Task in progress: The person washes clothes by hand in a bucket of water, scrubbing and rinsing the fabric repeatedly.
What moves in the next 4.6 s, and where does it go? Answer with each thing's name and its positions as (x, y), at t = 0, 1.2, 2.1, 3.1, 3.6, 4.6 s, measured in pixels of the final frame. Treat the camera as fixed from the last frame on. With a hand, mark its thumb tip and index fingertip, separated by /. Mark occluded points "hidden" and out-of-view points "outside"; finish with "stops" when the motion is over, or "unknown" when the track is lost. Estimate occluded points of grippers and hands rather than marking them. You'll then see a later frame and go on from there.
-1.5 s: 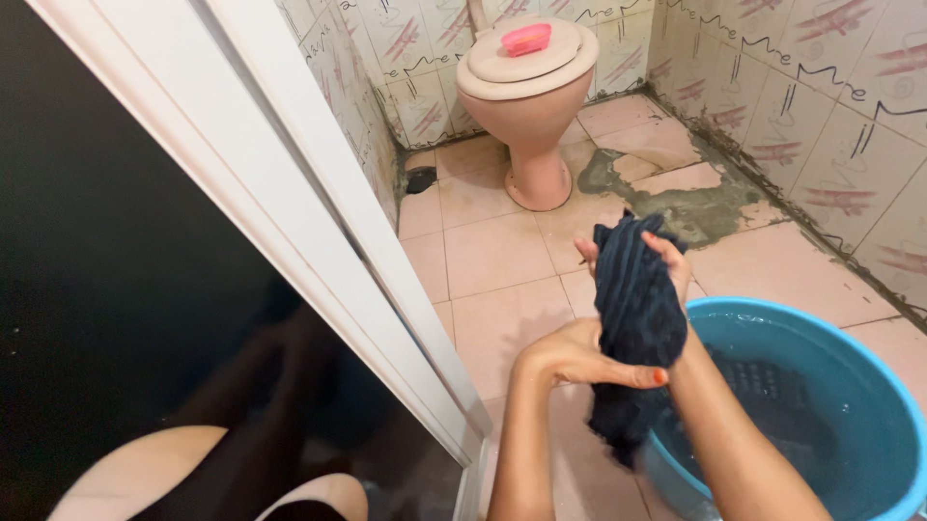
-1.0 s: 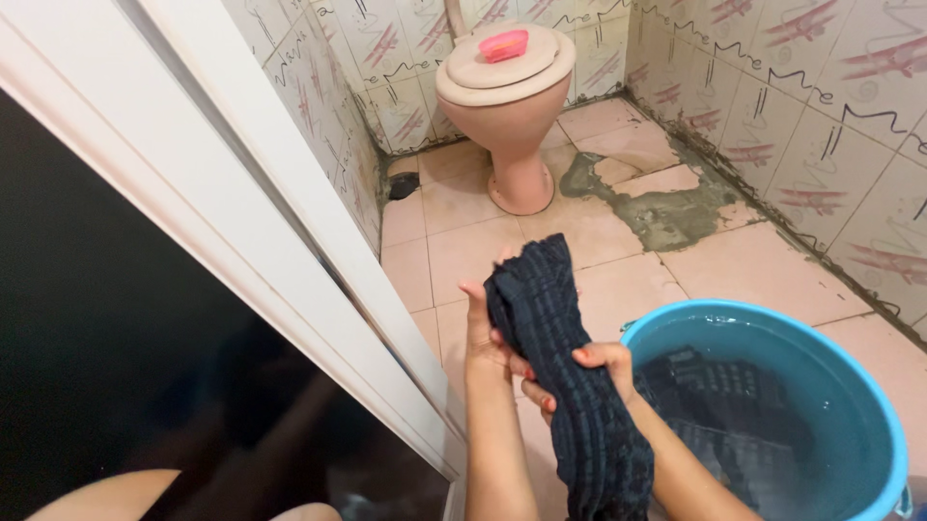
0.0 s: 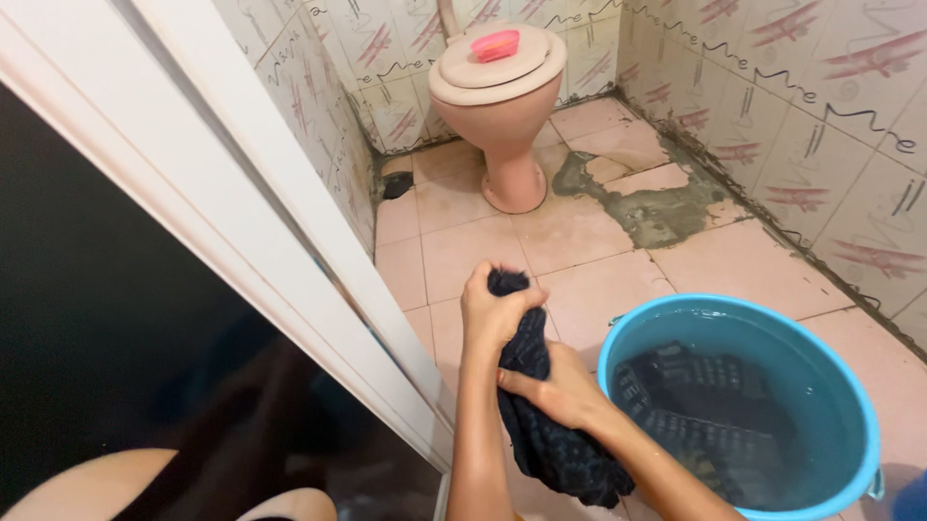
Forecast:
dark navy knitted garment: (543, 405) outside outside outside outside outside
dark sweater with grey and yellow stripes: (698, 408) (698, 408) (698, 408) (698, 408) (698, 408) (700, 428)
left hand: (540, 292)/(512, 280) outside outside outside (868, 377)/(820, 360) (695, 352)/(655, 335)
right hand: (500, 377)/(509, 368) outside outside outside (845, 376)/(846, 358) (702, 398)/(749, 380)

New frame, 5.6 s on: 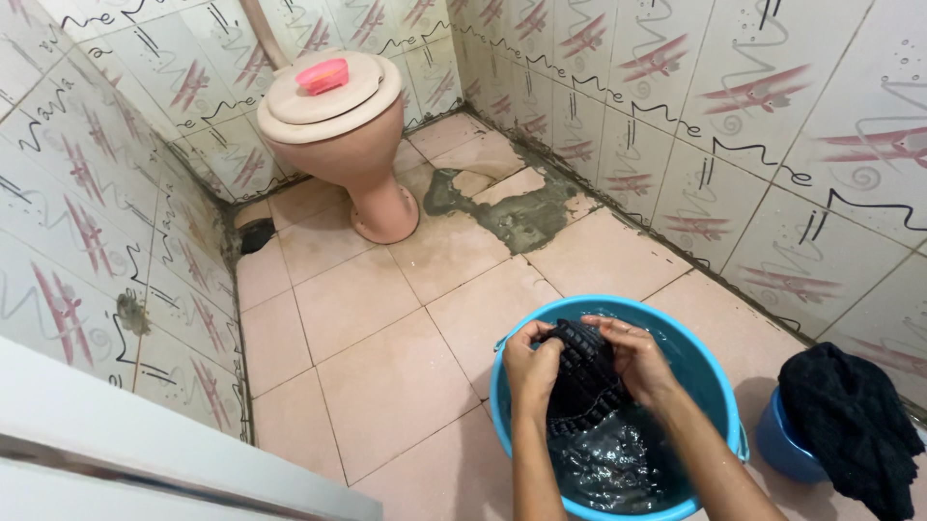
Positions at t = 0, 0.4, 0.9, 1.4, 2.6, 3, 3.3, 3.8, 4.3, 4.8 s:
dark sweater with grey and yellow stripes: (584, 384) (583, 389) (586, 392) (587, 396) (594, 396) (582, 412) (586, 417) (612, 368) (611, 324) (597, 362)
left hand: (556, 341)/(557, 333) (565, 346)/(562, 349) (573, 338)/(574, 340) (573, 342)/(572, 343) (572, 389)/(559, 376) (558, 408)/(547, 395) (560, 414)/(542, 376) (574, 324)/(502, 295) (605, 380)/(570, 361) (533, 356)/(518, 353)
right hand: (605, 330)/(587, 323) (598, 342)/(593, 326) (593, 345)/(586, 325) (583, 357)/(575, 335) (591, 334)/(590, 327) (594, 431)/(591, 407) (577, 394)/(589, 351) (626, 224)/(616, 219) (674, 237)/(680, 190) (641, 336)/(642, 271)

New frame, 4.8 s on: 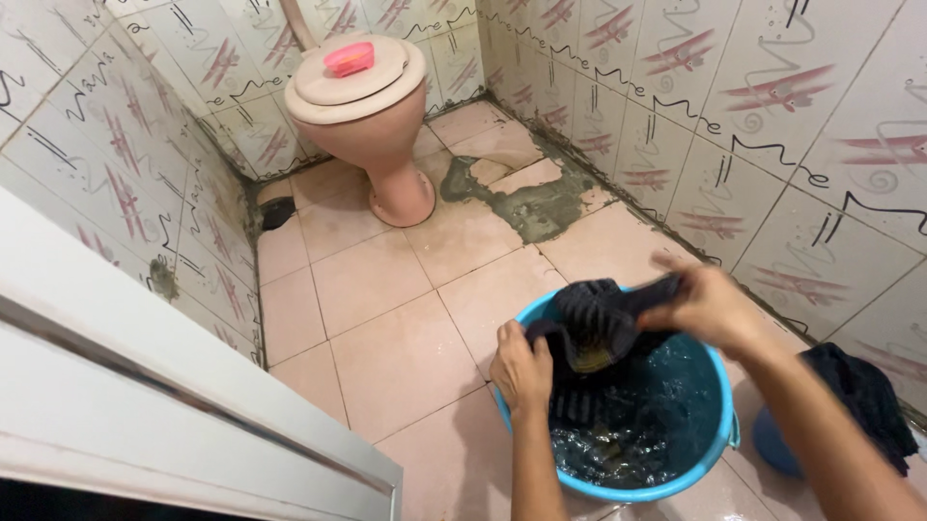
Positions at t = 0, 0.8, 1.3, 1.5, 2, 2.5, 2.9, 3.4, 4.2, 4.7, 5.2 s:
dark sweater with grey and yellow stripes: (601, 347) (599, 385) (608, 358) (616, 316) (626, 367) (588, 380) (596, 391) (663, 316) (598, 405) (604, 408) (592, 405)
left hand: (539, 339)/(525, 335) (557, 410)/(555, 405) (547, 298)/(554, 284) (538, 261)/(548, 225) (557, 313)/(556, 300) (558, 416)/(547, 390) (569, 413)/(563, 388) (559, 225)/(557, 205) (554, 392)/(545, 373) (556, 379)/(554, 365) (564, 385)/(558, 362)
right hand: (647, 325)/(652, 262) (640, 435)/(638, 415) (640, 303)/(660, 303) (690, 208)/(705, 215) (642, 326)/(672, 304) (628, 421)/(626, 411) (632, 409)/(635, 400) (772, 194)/(790, 215) (629, 393)/(646, 384) (615, 383)/(629, 375) (605, 392)/(607, 386)

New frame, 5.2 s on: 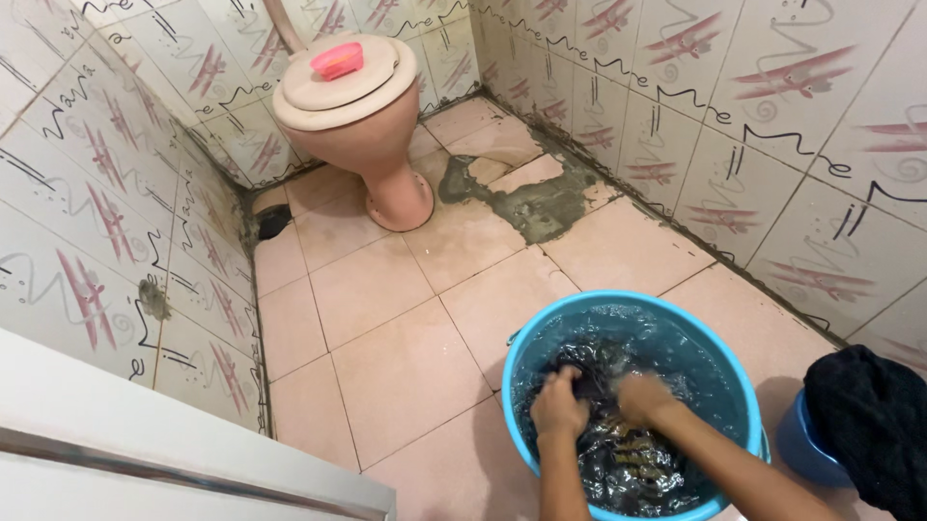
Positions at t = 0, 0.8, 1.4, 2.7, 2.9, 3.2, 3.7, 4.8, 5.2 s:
dark sweater with grey and yellow stripes: (611, 420) (625, 386) (630, 385) (624, 413) (599, 402) (614, 405) (608, 388) (615, 400) (629, 409)
left hand: (581, 401)/(575, 375) (630, 324)/(598, 286) (594, 376)/(588, 361) (538, 350)/(553, 341) (554, 345)/(570, 344) (527, 346)/(543, 339) (553, 334)/(570, 338) (568, 328)/(555, 339) (670, 372)/(623, 354)
right hand: (624, 404)/(625, 398) (621, 326)/(608, 306) (643, 342)/(648, 326) (525, 416)/(552, 410) (563, 319)/(581, 331) (530, 399)/(535, 394) (633, 306)/(618, 321) (668, 341)/(637, 342) (667, 353)/(655, 351)

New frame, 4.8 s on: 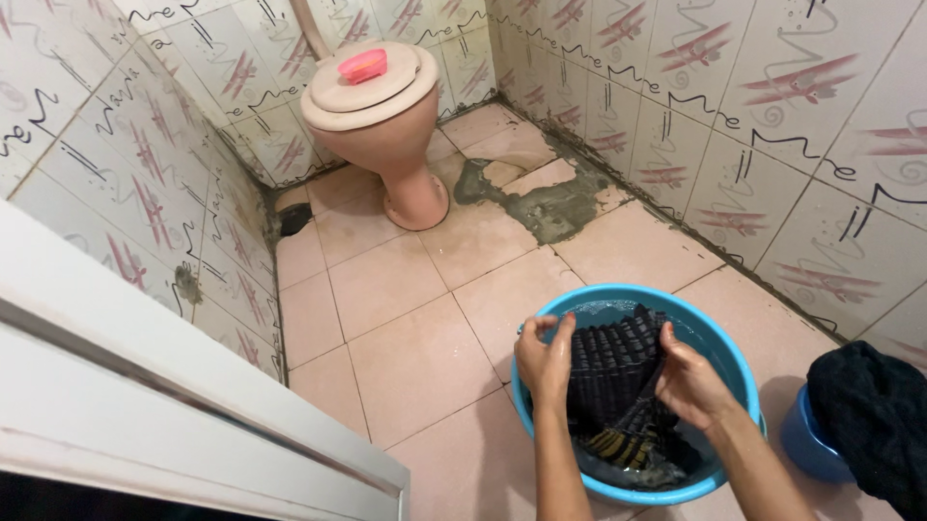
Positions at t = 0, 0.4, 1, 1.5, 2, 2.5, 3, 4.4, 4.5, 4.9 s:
dark sweater with grey and yellow stripes: (616, 384) (629, 392) (628, 388) (630, 387) (637, 387) (632, 388) stops
left hand: (570, 315)/(557, 326) (666, 353)/(622, 338) (635, 337)/(636, 334) (643, 343)/(638, 335) (647, 347)/(644, 338) (640, 340)/(640, 332) (670, 350)/(649, 346) (612, 302)/(618, 307) (612, 304)/(615, 303) (603, 304)/(613, 304)
right hand: (666, 327)/(637, 329) (666, 341)/(654, 338) (689, 334)/(645, 332) (692, 336)/(651, 333) (689, 334)/(646, 331) (715, 328)/(639, 331) (718, 333)/(639, 340) (660, 358)/(637, 338) (648, 362)/(638, 340) (681, 344)/(653, 338)

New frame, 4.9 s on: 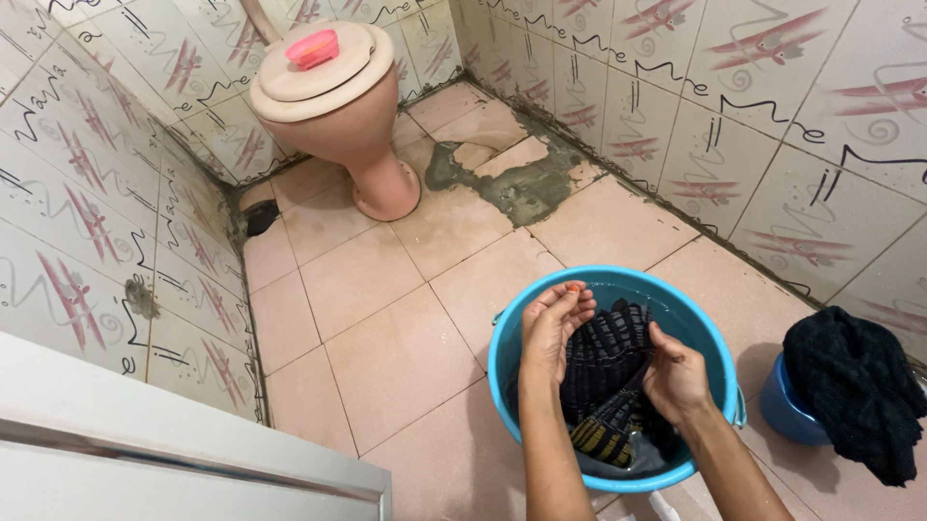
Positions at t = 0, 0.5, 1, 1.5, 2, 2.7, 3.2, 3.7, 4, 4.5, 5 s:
dark sweater with grey and yellow stripes: (605, 370) (602, 375) (621, 318) (593, 382) (591, 382) (612, 347) (615, 350) (627, 325) (592, 369) (590, 341) (624, 334)
left hand: (573, 288)/(584, 288) (596, 301)/(599, 298) (558, 282)/(571, 291) (571, 405)/(567, 371) (561, 366)/(563, 350) (562, 267)/(581, 271) (577, 271)/(594, 287) (611, 297)/(594, 303) (557, 299)/(568, 301) (556, 273)/(573, 285) (597, 259)/(570, 278)
right hand: (655, 323)/(627, 318) (629, 334)/(615, 329) (643, 226)/(627, 236) (624, 378)/(611, 365) (607, 359)/(595, 339) (583, 234)/(587, 271) (595, 247)/(586, 271) (639, 256)/(639, 253) (586, 312)/(604, 303) (557, 293)/(574, 292) (641, 300)/(651, 278)

